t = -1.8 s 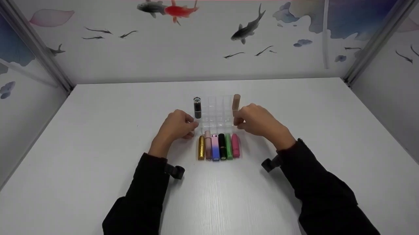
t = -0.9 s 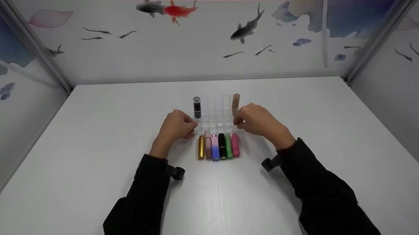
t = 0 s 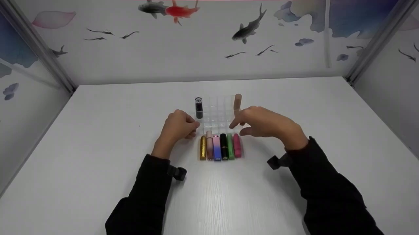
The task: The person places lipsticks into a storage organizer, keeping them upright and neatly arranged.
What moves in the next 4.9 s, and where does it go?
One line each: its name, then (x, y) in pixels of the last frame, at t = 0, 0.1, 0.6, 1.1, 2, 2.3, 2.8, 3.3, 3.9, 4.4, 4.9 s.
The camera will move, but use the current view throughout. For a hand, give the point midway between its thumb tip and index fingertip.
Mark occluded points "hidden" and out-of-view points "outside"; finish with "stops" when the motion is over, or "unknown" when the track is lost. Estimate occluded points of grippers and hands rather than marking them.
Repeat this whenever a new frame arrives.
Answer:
hot pink lipstick: (237, 146) (237, 146) (237, 146) (239, 146) (239, 147) (240, 147) (240, 145) (234, 141) (231, 135) (228, 128) (226, 121)
left hand: (201, 126) (201, 126) (202, 126) (202, 127) (202, 126) (202, 126) (202, 125) (202, 126) (198, 123) (200, 118) (218, 122)
right hand: (239, 134) (238, 138) (239, 142) (243, 141) (244, 142) (245, 142) (244, 141) (240, 138) (238, 134) (235, 127) (234, 124)

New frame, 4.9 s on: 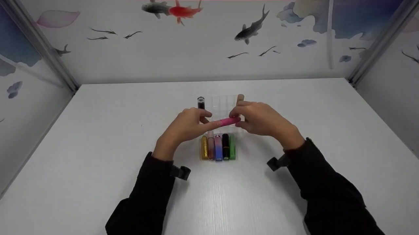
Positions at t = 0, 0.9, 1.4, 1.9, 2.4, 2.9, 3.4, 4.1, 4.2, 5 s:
left hand: (220, 122) (221, 128) (219, 127) (219, 127) (219, 128) (219, 128) (219, 129) (220, 130) (221, 131) (228, 137)
right hand: (236, 125) (235, 125) (235, 122) (235, 122) (235, 122) (234, 121) (234, 120) (233, 115) (233, 115) (231, 112)

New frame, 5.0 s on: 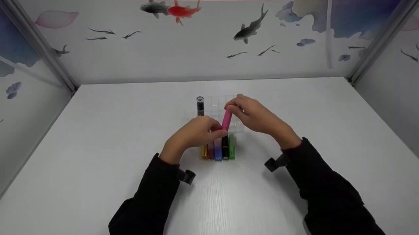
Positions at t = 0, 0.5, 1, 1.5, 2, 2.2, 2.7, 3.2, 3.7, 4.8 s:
hot pink lipstick: (227, 119) (227, 120) (227, 120) (227, 120) (233, 100) (234, 97) (234, 100) (234, 103) (232, 105) (231, 106)
left hand: (228, 137) (228, 137) (229, 137) (229, 137) (213, 119) (207, 114) (201, 120) stops
right hand: (230, 111) (228, 111) (228, 112) (228, 111) (237, 94) (238, 94) (238, 97) (237, 100) (235, 101) (234, 97)

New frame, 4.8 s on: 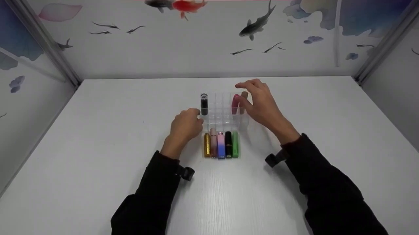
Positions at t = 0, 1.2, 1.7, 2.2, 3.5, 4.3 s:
left hand: (204, 118) (205, 118) (204, 118) (205, 118) (208, 128) (208, 141)
right hand: (239, 95) (246, 121) (247, 126) stops

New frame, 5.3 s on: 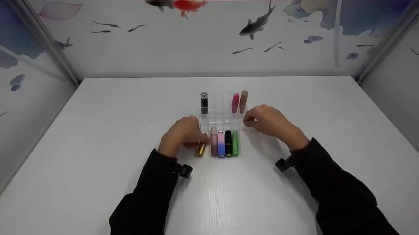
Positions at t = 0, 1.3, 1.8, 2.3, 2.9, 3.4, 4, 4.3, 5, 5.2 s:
gold lipstick: (202, 146) (201, 145) (203, 141) (206, 137) (213, 129) (216, 125) (225, 115) (227, 113) (227, 111) (227, 109)

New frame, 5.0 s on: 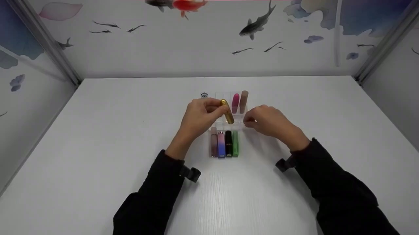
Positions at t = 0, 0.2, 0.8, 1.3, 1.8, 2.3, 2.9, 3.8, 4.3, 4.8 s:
right hand: (247, 126) (244, 121) (234, 121) (234, 123) (234, 126) (236, 128) stops

